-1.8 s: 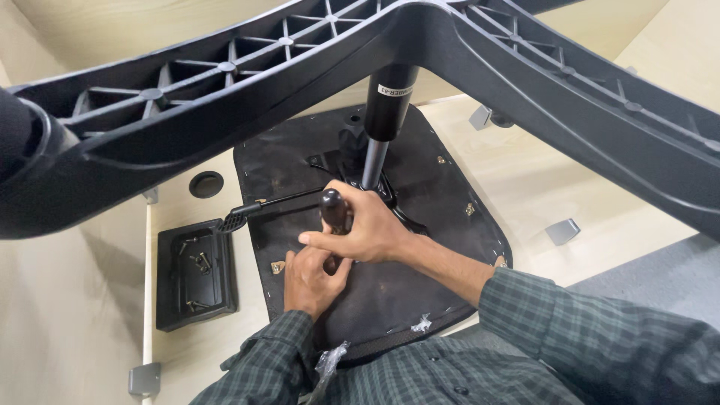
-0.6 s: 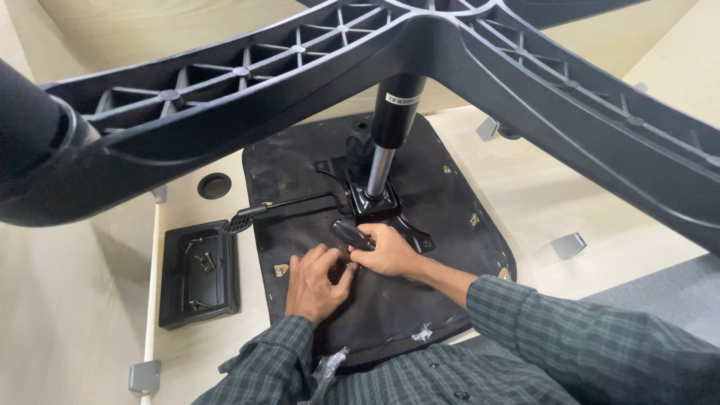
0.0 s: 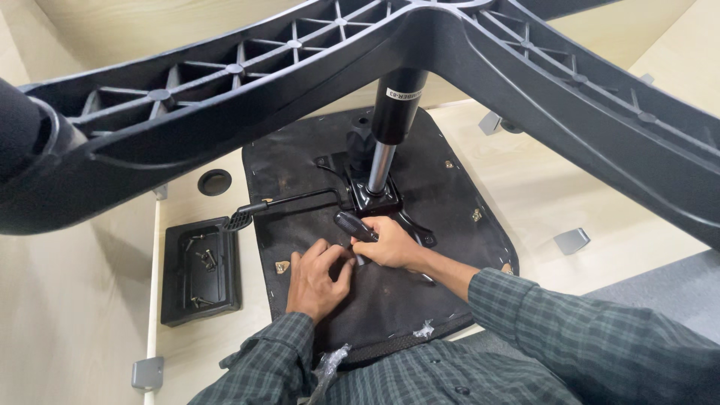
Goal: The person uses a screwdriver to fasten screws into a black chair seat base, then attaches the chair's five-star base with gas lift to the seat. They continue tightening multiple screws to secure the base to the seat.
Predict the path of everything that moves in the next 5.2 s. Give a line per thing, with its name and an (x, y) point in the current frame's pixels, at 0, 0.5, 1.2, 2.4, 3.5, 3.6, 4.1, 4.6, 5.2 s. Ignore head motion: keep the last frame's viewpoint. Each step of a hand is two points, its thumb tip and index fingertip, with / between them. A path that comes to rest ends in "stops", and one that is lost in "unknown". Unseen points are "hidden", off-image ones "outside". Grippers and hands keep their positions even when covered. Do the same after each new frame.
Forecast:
black-handled screwdriver: (360, 230) (361, 229) (358, 228) (361, 198) (349, 212) (355, 217) (355, 210) (356, 199) (343, 205)
right hand: (356, 247)/(357, 247) (356, 248)/(356, 246) (355, 246)/(354, 245) (346, 217)/(359, 196) (342, 243)/(343, 226) (337, 246)/(348, 231) (330, 239)/(340, 221) (338, 231)/(338, 213) (329, 232)/(340, 216)

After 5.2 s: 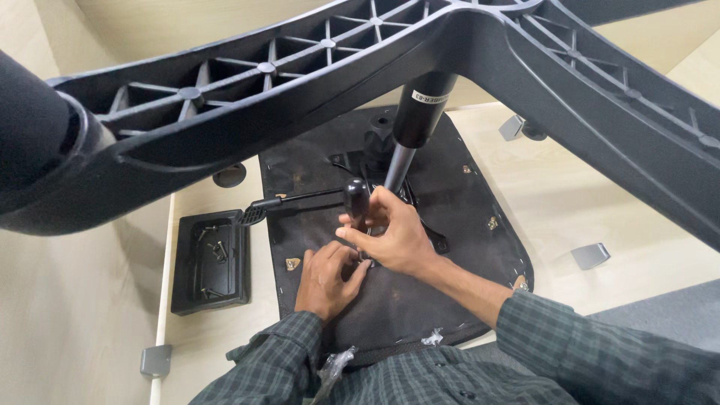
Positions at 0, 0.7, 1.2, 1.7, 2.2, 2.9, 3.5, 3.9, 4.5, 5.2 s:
black-handled screwdriver: (358, 206) (367, 231) (373, 226) (374, 227) (373, 227) (370, 226) (372, 227) (372, 223) (373, 189) (377, 211)
left hand: (366, 265)/(354, 262) (361, 264)/(357, 254) (360, 269)/(358, 262) (357, 266)/(358, 257) stops
right hand: (343, 232)/(354, 217) (357, 247)/(365, 251) (363, 243)/(373, 255) (363, 245)/(371, 254) (365, 245)/(372, 252) (363, 244)/(370, 251) (362, 245)/(368, 251) (363, 239)/(375, 249) (363, 207)/(365, 194) (363, 228)/(360, 221)

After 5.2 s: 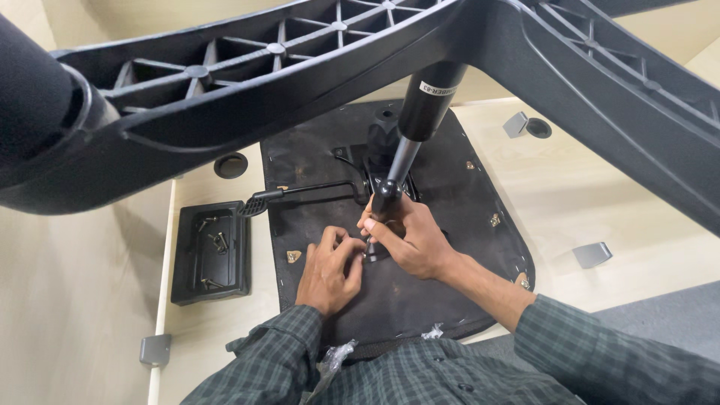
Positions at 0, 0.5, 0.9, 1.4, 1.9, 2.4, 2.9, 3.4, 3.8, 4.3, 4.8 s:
black-handled screwdriver: (384, 205) (381, 206) (369, 206) (374, 205) (382, 208) (347, 202) (358, 211) (365, 206) (356, 211) (367, 207) (351, 208)
right hand: (369, 222)/(366, 215) (368, 224)/(367, 220) (353, 229)/(365, 214) (351, 225)/(361, 212) (352, 231)/(358, 225) (347, 230)/(349, 212) (355, 237)/(346, 222) (350, 236)/(351, 221) (349, 238)/(355, 221) (356, 238)/(349, 213) (345, 238)/(353, 223)

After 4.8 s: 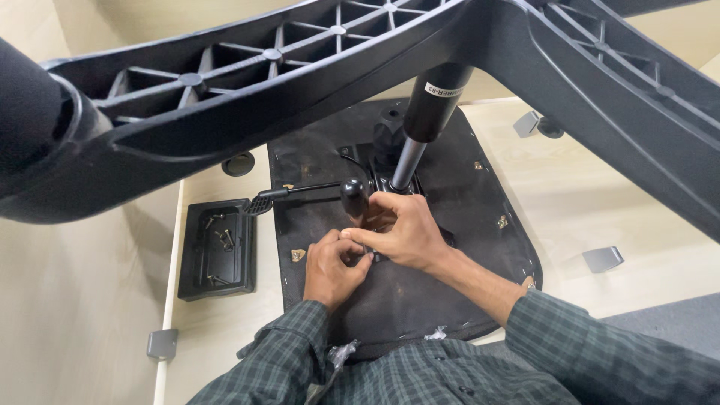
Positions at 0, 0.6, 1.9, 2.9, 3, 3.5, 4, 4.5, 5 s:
black-handled screwdriver: (356, 204) (345, 211) (379, 191) (336, 219) (343, 218) (426, 206) (503, 122) (569, 108) (605, 95)
black five-star chair base: (489, 11) (489, 11) (489, 11) (489, 11) (489, 11) (489, 11) outside outside outside
left hand: (370, 256)/(360, 255) (368, 256)/(359, 253) (367, 259)/(361, 253) (219, 264)/(213, 244) (216, 269)/(214, 247) (223, 243)/(219, 240) (321, 229)/(316, 226) (444, 222)/(440, 216) (451, 232)/(443, 217)
right hand: (349, 233)/(357, 218) (351, 240)/(354, 223) (362, 220)/(371, 210) (318, 241)/(306, 232) (323, 241)/(311, 233) (403, 216)/(394, 209) (459, 130)/(461, 132) (528, 129)/(528, 140) (562, 121)/(566, 129)

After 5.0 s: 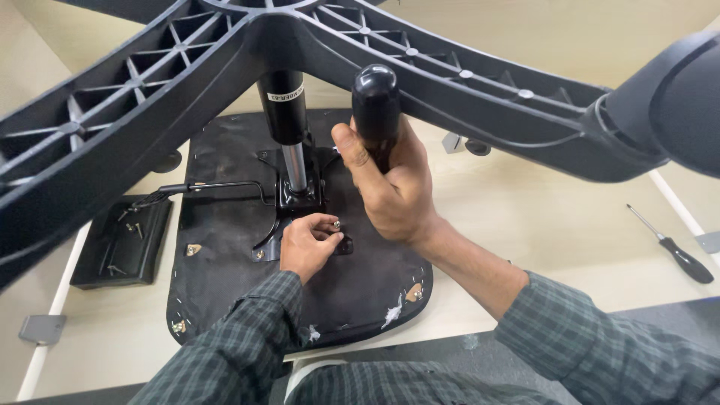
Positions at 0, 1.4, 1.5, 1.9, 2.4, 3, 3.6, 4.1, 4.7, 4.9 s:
black-handled screwdriver: (376, 115) (347, 212) (347, 214) (348, 211) (350, 211) (354, 206) (355, 210) (367, 185) (356, 193) (357, 193)
black five-star chair base: (266, 11) outside stops
left hand: (338, 234)/(334, 220) (328, 232)/(325, 224) (328, 233)/(325, 224) (337, 237)/(335, 231) (340, 240)/(337, 237) stops
right hand: (341, 135)/(353, 142) (346, 232)/(353, 221) (344, 230)/(354, 221) (344, 225)/(355, 220) (345, 227)/(350, 221) (350, 230)/(356, 221) (347, 227)/(355, 227) (346, 191)/(354, 203) (327, 199)/(345, 204) (329, 201)/(346, 206)

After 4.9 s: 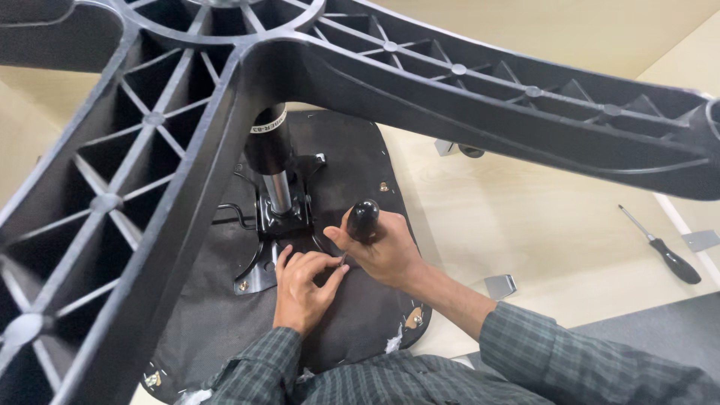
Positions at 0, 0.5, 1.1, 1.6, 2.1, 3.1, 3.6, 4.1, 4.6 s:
black-handled screwdriver: (361, 224) (365, 225) (340, 215) (330, 217) (357, 236) (354, 216) (357, 225) (359, 213) (366, 213)
right hand: (330, 235)/(349, 239) (333, 237)/(346, 236) (333, 236)/(319, 213) (330, 242)/(319, 218) (333, 261)/(337, 236) (339, 247)/(332, 224) (344, 254)/(336, 232) (349, 243)/(342, 213) (346, 240)/(350, 211)

